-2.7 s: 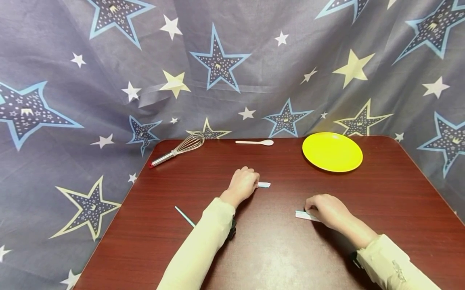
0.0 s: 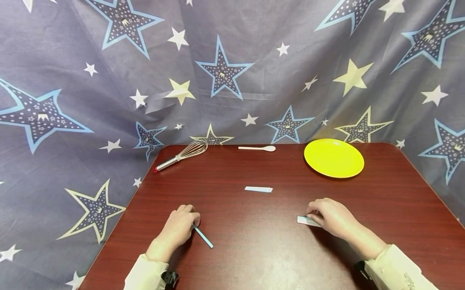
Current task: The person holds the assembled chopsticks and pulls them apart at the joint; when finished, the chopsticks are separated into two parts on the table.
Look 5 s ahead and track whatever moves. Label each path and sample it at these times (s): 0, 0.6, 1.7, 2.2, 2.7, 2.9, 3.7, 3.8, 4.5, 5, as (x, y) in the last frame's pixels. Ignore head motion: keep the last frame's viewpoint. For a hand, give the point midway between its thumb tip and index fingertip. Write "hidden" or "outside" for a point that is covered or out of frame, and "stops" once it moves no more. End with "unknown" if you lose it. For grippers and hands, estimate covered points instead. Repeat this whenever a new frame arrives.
light blue chopstick tip half: (190, 222) (191, 226) (234, 218) (259, 219) (272, 223) (275, 224) (275, 227) (275, 228) (273, 224) (258, 209)
light blue chopstick handle half: (204, 238) (212, 227) (254, 218) (279, 219) (290, 224) (291, 226) (292, 228) (293, 229) (298, 226) (304, 214)
left hand: (189, 225) (190, 224) (230, 218) (253, 219) (271, 223) (275, 224) (276, 230) (276, 231) (273, 225) (254, 211)
right hand: (304, 215) (303, 215) (293, 213) (285, 214) (278, 226) (278, 229) (282, 231) (283, 232) (288, 229) (299, 215)

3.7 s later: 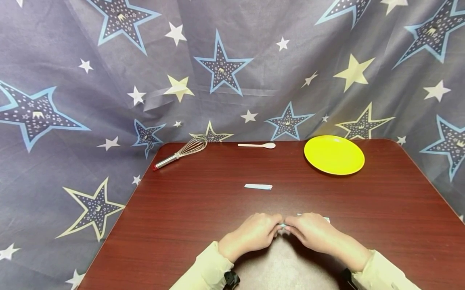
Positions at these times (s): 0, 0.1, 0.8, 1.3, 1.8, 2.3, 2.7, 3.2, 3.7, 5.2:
light blue chopstick tip half: (275, 226) (275, 227) (273, 223) (258, 208) (252, 200) (255, 200) (257, 195) (257, 193) (259, 191) (260, 189)
light blue chopstick handle half: (291, 226) (293, 227) (298, 224) (304, 211) (309, 206) (310, 204) (310, 201) (308, 207) (307, 208) (308, 212)
left hand: (276, 228) (276, 229) (273, 223) (254, 209) (245, 201) (247, 201) (247, 195) (247, 192) (249, 190) (250, 189)
right hand: (282, 229) (283, 230) (288, 226) (298, 213) (304, 206) (306, 205) (306, 200) (307, 208) (306, 209) (307, 212)

